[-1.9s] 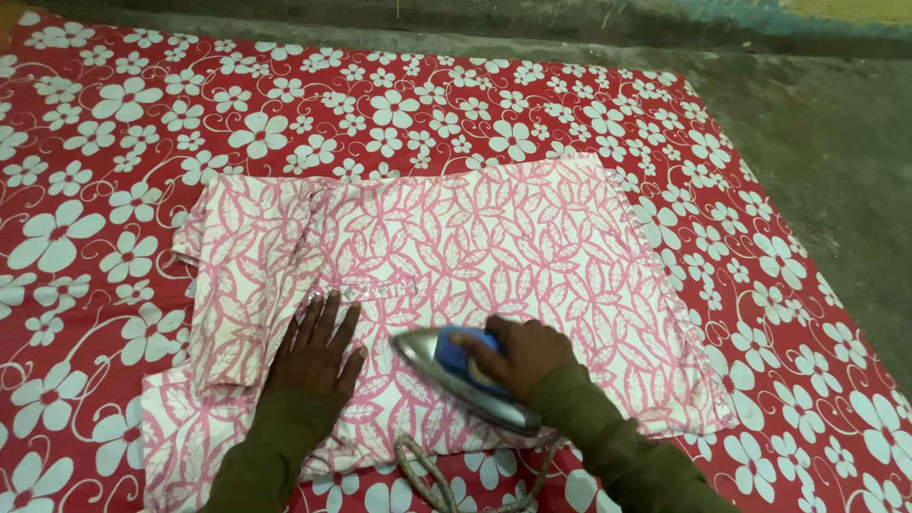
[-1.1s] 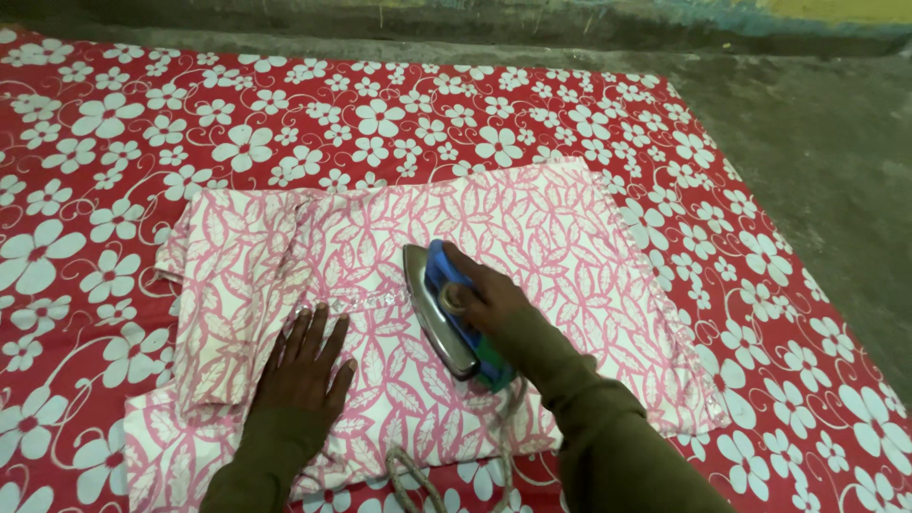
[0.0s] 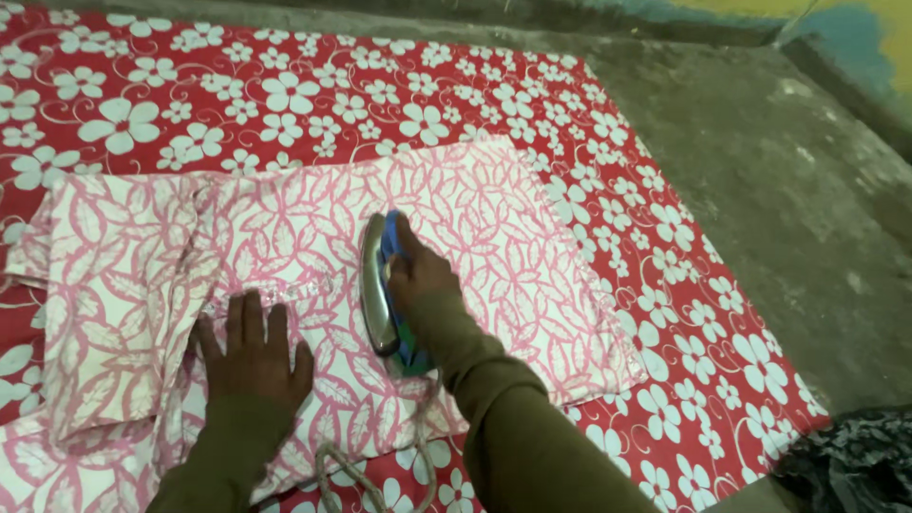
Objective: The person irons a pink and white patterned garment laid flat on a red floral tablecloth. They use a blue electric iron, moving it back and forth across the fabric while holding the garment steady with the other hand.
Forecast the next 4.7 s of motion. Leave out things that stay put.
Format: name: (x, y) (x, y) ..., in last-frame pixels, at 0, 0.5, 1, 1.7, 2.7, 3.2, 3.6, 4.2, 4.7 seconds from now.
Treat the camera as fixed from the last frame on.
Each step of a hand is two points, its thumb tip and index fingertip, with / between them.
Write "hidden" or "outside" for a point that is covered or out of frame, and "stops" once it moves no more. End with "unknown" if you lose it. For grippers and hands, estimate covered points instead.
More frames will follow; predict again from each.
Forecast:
blue electric iron: (393, 292) (395, 266) (396, 256) (411, 324) (407, 269) (406, 304) (404, 266) (410, 267) (413, 279)
left hand: (301, 349)/(276, 308) (318, 349)/(289, 298) (318, 347)/(288, 295) (323, 345)/(291, 295) (324, 346)/(293, 298) (318, 346)/(288, 298) (321, 349)/(289, 301) (312, 287)/(283, 247) (306, 287)/(277, 246)
right hand: (395, 258)/(398, 211) (396, 232)/(402, 193) (394, 225)/(400, 186) (414, 296)/(417, 250) (410, 243)/(412, 200) (410, 275)/(411, 229) (405, 237)/(408, 197) (417, 237)/(418, 196) (417, 249)/(420, 208)

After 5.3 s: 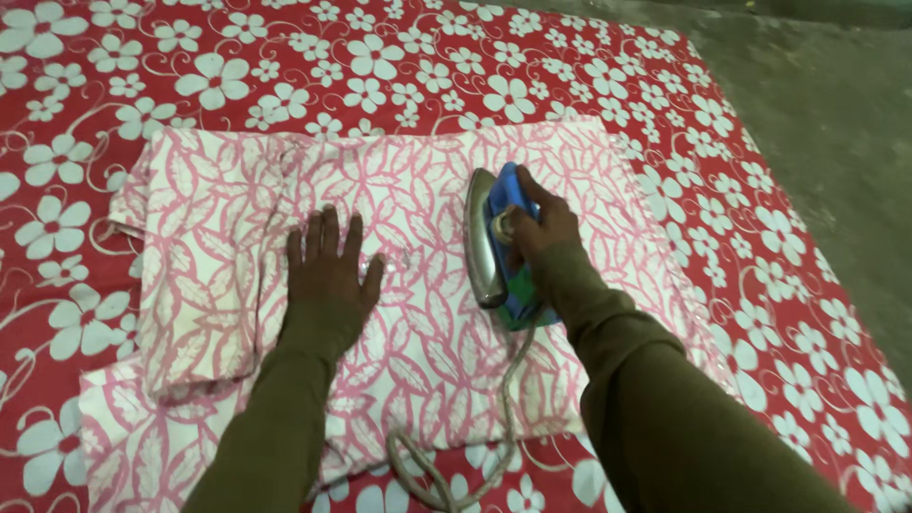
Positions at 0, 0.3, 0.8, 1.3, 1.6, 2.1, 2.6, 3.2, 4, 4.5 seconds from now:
blue electric iron: (504, 244) (499, 214) (505, 282) (505, 200) (503, 229) (502, 256) (494, 248) (491, 254) (491, 285) (483, 220)
right hand: (514, 212)/(518, 170) (507, 179)/(515, 141) (514, 253)/(520, 205) (514, 163)/(519, 125) (514, 196)/(519, 154) (514, 220)/(521, 174) (504, 215)/(513, 174) (501, 218)/(508, 172) (502, 256)/(509, 205) (490, 185)/(503, 147)

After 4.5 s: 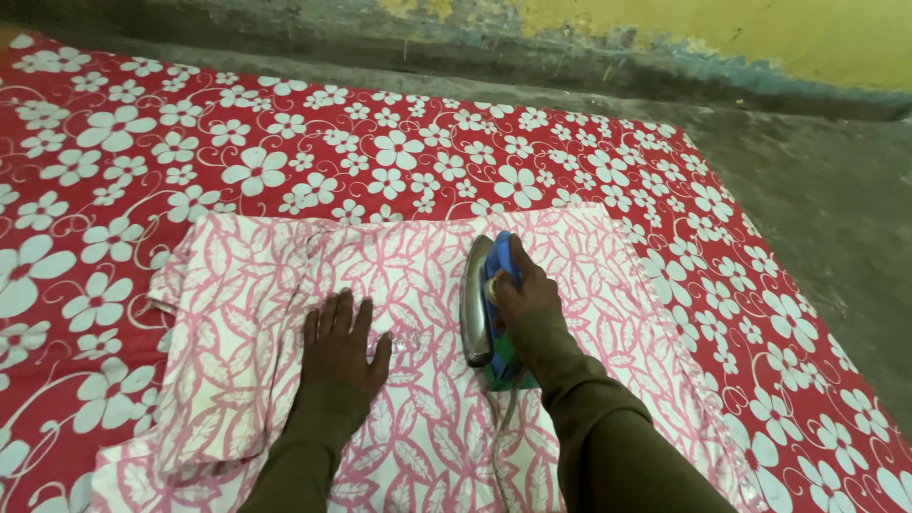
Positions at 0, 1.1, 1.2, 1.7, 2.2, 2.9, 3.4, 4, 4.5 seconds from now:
blue electric iron: (494, 306) (450, 290) (448, 298) (456, 366) (450, 280) (458, 337) (451, 294) (458, 320) (458, 315)
left hand: (386, 336)/(364, 299) (391, 344)/(349, 294) stops
right hand: (500, 275)/(513, 238) (451, 258)/(459, 222) (451, 265)/(462, 226) (462, 334)/(469, 282) (454, 246)/(462, 209) (464, 303)/(472, 258) (455, 259)/(466, 223) (464, 285)/(473, 244) (458, 282)/(468, 241)

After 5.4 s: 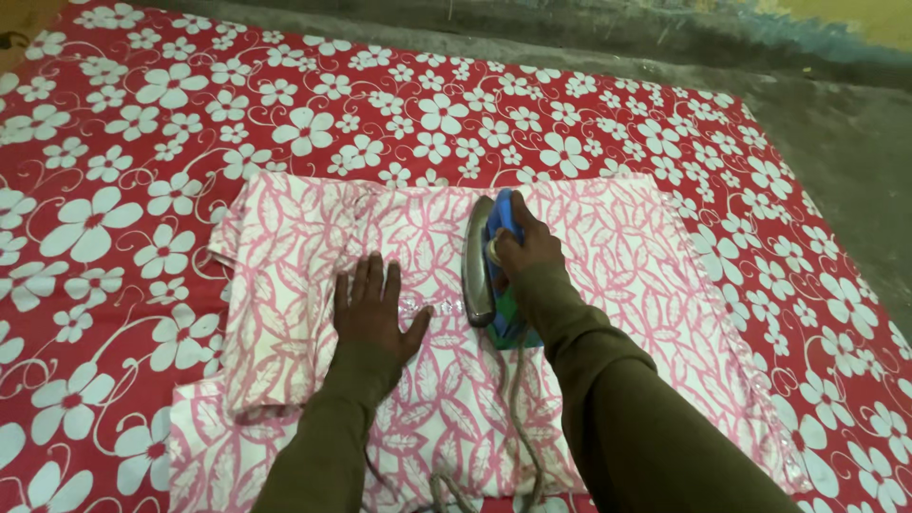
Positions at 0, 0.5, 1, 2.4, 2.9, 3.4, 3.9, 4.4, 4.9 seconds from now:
blue electric iron: (497, 266) (503, 337) (510, 278) (526, 279) (538, 312) (543, 264) (554, 315) (559, 259) (567, 326)
right hand: (501, 232)/(515, 192) (513, 307)/(525, 260) (516, 244)/(528, 199) (533, 246)/(547, 206) (551, 284)/(561, 237) (554, 231)/(565, 194) (566, 285)/(580, 241) (572, 227)/(582, 189) (584, 295)/(596, 249)

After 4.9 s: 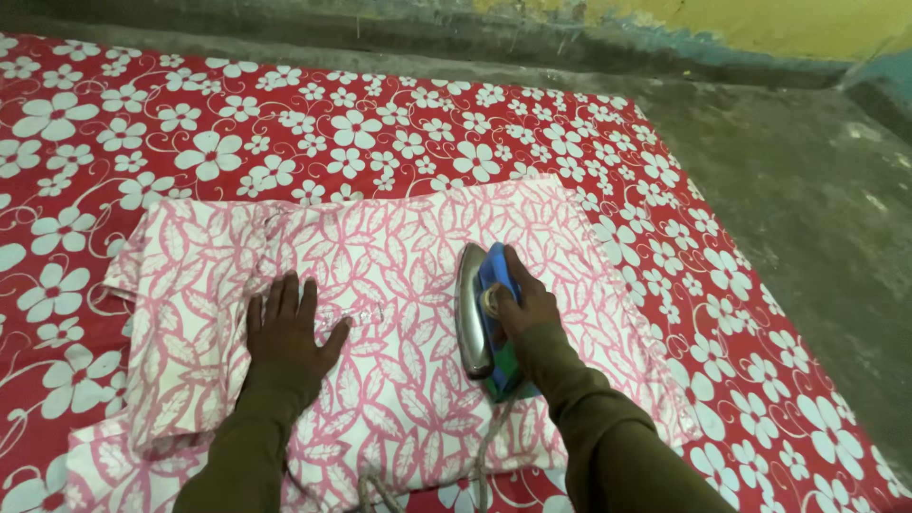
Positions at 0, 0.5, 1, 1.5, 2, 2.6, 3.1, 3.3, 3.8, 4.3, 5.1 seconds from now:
blue electric iron: (492, 318) (498, 256) (512, 312) (522, 251) (531, 306) (545, 249) (557, 301) (560, 283) (567, 235) (556, 316) (538, 266)
right hand: (502, 287)/(510, 245) (504, 226)/(511, 193) (522, 281)/(531, 240) (531, 218)/(538, 187) (540, 276)/(550, 236) (554, 216)/(564, 187) (563, 264)/(580, 223) (574, 253)/(582, 224) (575, 202)/(587, 174) (564, 290)/(571, 251) (544, 236)/(551, 211)

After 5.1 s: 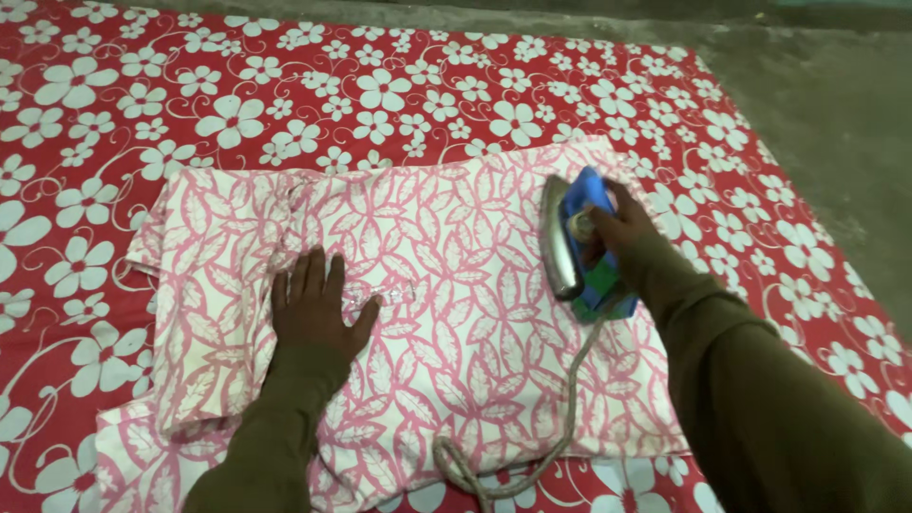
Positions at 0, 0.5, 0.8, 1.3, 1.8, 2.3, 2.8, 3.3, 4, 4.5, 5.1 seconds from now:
blue electric iron: (581, 244) (548, 280) (545, 239) (544, 293) (544, 257) (537, 261) (542, 284) (532, 235) (528, 283) (519, 247) (516, 305)
right hand: (591, 211)/(598, 183) (551, 218)/(558, 260) (544, 164)/(554, 218) (546, 218)/(549, 275) (542, 181)/(548, 235) (539, 184)/(541, 239) (545, 209)/(548, 264) (531, 162)/(536, 213) (530, 207)/(533, 264) (519, 170)/(523, 224) (517, 229)/(521, 286)

